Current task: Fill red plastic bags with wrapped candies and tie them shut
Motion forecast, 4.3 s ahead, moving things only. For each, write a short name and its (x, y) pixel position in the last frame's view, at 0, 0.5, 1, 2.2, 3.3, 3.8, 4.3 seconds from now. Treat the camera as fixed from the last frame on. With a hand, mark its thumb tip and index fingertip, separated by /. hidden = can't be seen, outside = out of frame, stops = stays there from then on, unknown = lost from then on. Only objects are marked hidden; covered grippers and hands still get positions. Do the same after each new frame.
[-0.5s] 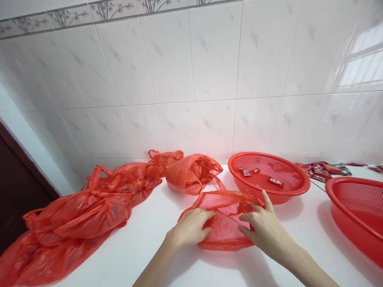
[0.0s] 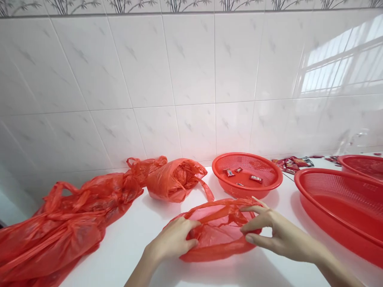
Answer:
empty red plastic bag: (215, 230) (218, 246) (214, 231) (212, 227) (214, 229) (215, 227) (219, 223)
left hand: (193, 241)/(201, 236) (201, 236)/(212, 243) (194, 244)/(203, 221) (194, 225)/(205, 219) (197, 234)/(204, 221) (198, 238)/(205, 221) (198, 224)/(207, 222)

